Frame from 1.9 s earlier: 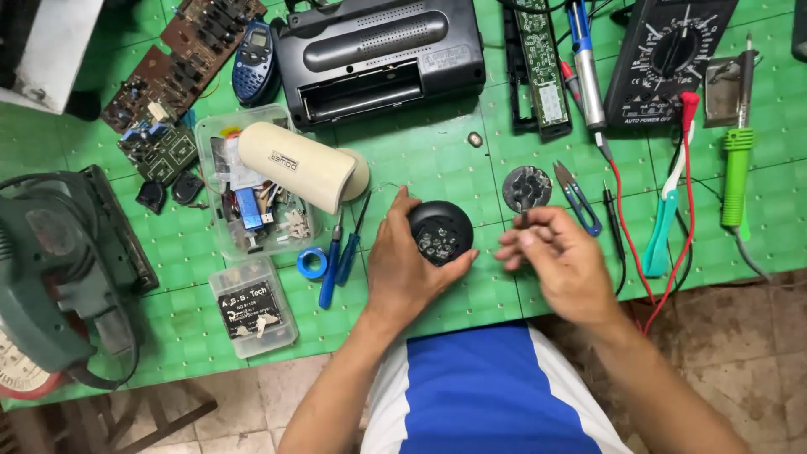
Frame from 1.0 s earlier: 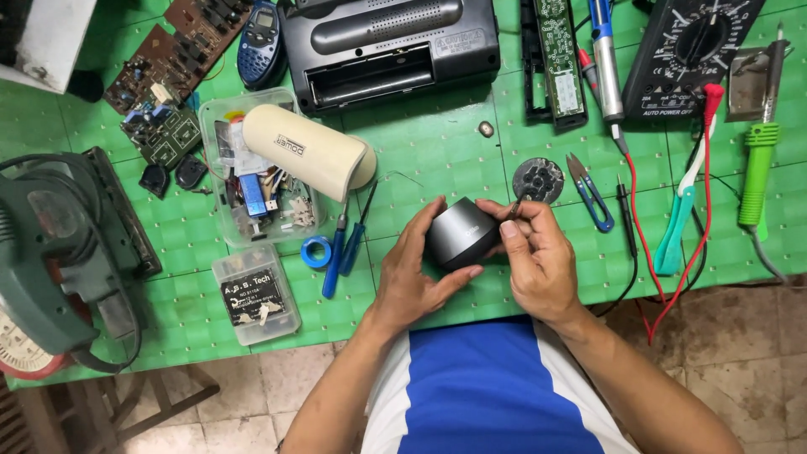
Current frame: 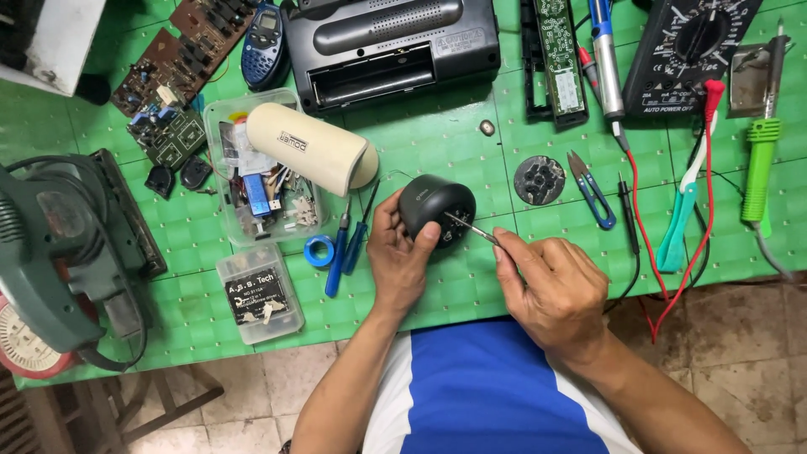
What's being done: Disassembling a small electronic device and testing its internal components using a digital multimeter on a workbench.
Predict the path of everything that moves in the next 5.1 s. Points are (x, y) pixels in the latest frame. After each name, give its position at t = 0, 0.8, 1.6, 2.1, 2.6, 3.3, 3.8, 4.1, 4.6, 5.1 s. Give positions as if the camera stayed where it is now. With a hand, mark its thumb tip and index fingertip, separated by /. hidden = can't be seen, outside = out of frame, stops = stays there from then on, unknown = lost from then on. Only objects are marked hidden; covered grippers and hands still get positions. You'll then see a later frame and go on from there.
thin dark-handled screwdriver: (494, 241) (489, 236) (490, 226) (492, 225) (486, 225) (488, 226) (493, 224) (489, 229) stops
left hand: (436, 222)/(404, 188) (451, 234)/(400, 201) (452, 228)/(399, 203) stops
right hand: (497, 245)/(497, 236) (499, 240)/(496, 236) (497, 227)/(507, 245) (501, 220)/(504, 247) (487, 223)/(500, 237) (489, 229)/(495, 235) (499, 224)/(497, 236) (491, 234)/(493, 231) (489, 232)/(489, 229) (480, 229)/(484, 227)

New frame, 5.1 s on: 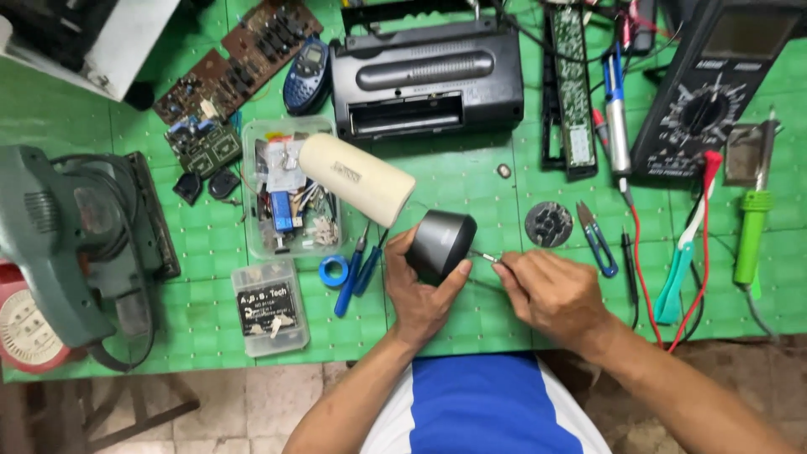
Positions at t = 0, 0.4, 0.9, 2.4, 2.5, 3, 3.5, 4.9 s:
round black mini speaker: (440, 245) (440, 244) (441, 237) (442, 224) stops
thin dark-handled screwdriver: (499, 262) (507, 262) (505, 256) (498, 246) stops
left hand: (467, 264)/(415, 235) (464, 262)/(419, 233) (464, 255)/(415, 225) (469, 242)/(418, 206) (471, 245)/(418, 204) (469, 244)/(416, 205) (472, 247)/(421, 210) (474, 243)/(423, 199)
right hand: (495, 265)/(498, 262) (498, 265)/(511, 263) (495, 256)/(509, 257) (497, 249)/(498, 248) (503, 244)/(500, 256) (501, 240)/(501, 258) (501, 240)/(499, 262) (496, 248)/(494, 250)

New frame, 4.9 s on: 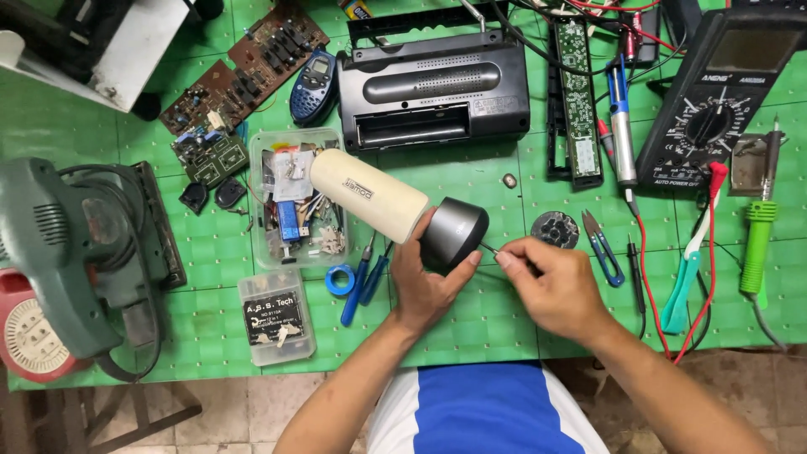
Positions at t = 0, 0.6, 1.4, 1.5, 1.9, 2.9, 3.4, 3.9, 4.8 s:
thin dark-handled screwdriver: (511, 257) (504, 259) (499, 253) (499, 253) (500, 256) (500, 256) (493, 258) (494, 257) (483, 250)
left hand: (480, 253)/(429, 209) (478, 252)/(427, 210) (475, 249)/(423, 212) (475, 248)/(424, 209) (477, 248)/(426, 209) (476, 249)/(430, 228) (470, 249)/(425, 223) (470, 247)/(426, 222) (468, 242)/(422, 217)
right hand: (503, 258)/(500, 260) (494, 258)/(498, 256) (508, 250)/(502, 249) (504, 252)/(497, 248) (502, 254)/(503, 250) (507, 251)/(503, 242) (496, 248)/(497, 249) (497, 246)/(498, 248) (492, 242)/(493, 244)

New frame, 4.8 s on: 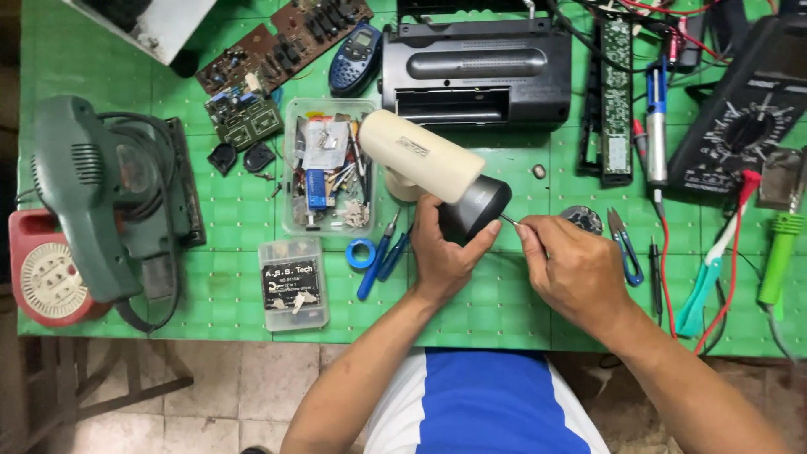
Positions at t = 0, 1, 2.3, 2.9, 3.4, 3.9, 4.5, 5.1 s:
round black mini speaker: (477, 209) (472, 219) (513, 265) (507, 243) stops
thin dark-handled screwdriver: (522, 227) (612, 205) (590, 192) stops
small oval metal part: (538, 172) (538, 172) (538, 172) (538, 172) (544, 166) (511, 247) hidden hidden
left hand: (497, 226)/(452, 197) (449, 198)/(467, 192) (524, 231)/(500, 228) (458, 276)/(456, 263) (458, 285)/(460, 277) (507, 254)/(504, 231) (342, 211)/(338, 215) (334, 183)/(319, 192)
right hand: (524, 225)/(524, 229) (616, 212)/(614, 201) (487, 297)/(529, 227) (551, 211)/(561, 187) (546, 171)/(556, 163) (521, 247)/(525, 243) (514, 324)/(514, 316) (568, 308)/(569, 304)

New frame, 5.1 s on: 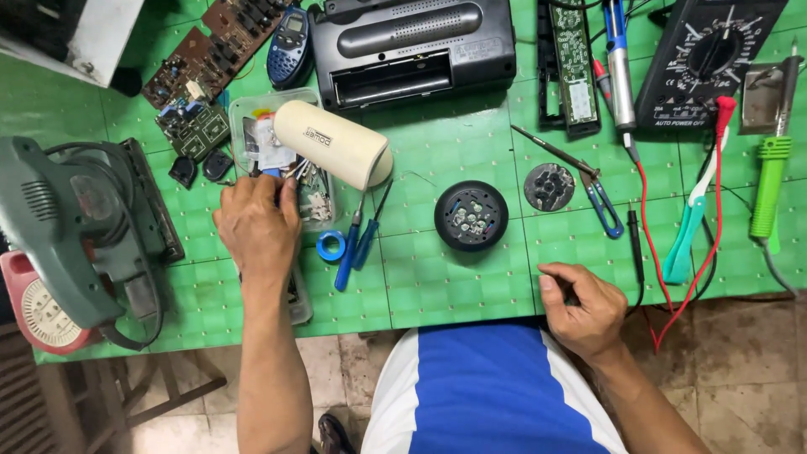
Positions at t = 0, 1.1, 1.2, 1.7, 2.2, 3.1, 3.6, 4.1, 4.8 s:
left hand: (291, 181)/(278, 193) (265, 243)/(259, 265) (275, 282)/(287, 304) (408, 303)/(399, 314) (417, 295)/(407, 307) stops
right hand: (543, 273)/(544, 269) (559, 265)/(567, 279) (560, 265)/(565, 269) (696, 96)/(708, 107) (709, 53)/(726, 79) (711, 51)/(719, 82) (711, 50)/(720, 82) (711, 51)/(717, 82) (632, 268)/(653, 263)

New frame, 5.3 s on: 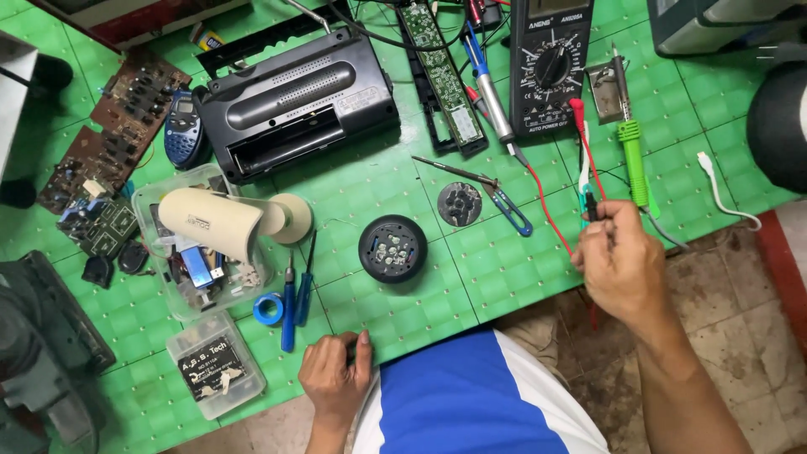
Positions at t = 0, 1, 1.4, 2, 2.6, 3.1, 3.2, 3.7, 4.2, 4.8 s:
black multimeter probe: (593, 212) (547, 179) (578, 219) (553, 301) (507, 359) (471, 368) (460, 366) (445, 341) (412, 345) (320, 311)
red and grey multimeter probe: (483, 110) (502, 137) (523, 182) (496, 236) (483, 272) (514, 234) (518, 223) (513, 224) (520, 222) (520, 256)
left hand: (363, 335)/(356, 347) (364, 335)/(357, 344) (403, 341)/(393, 339) (532, 288)/(548, 269) (485, 332)/(505, 314) (466, 318)/(469, 312) (467, 319)/(454, 301) (428, 323)/(430, 298) (405, 333)/(382, 335) (334, 286)/(341, 258)
right hand: (596, 225)/(595, 216) (534, 184)/(548, 183) (562, 219)/(575, 232) (542, 306)/(555, 305) (508, 312)/(508, 258) (514, 206)/(521, 196) (517, 197)/(528, 188) (520, 203)/(516, 198) (526, 202)/(523, 196) (509, 245)/(527, 227)

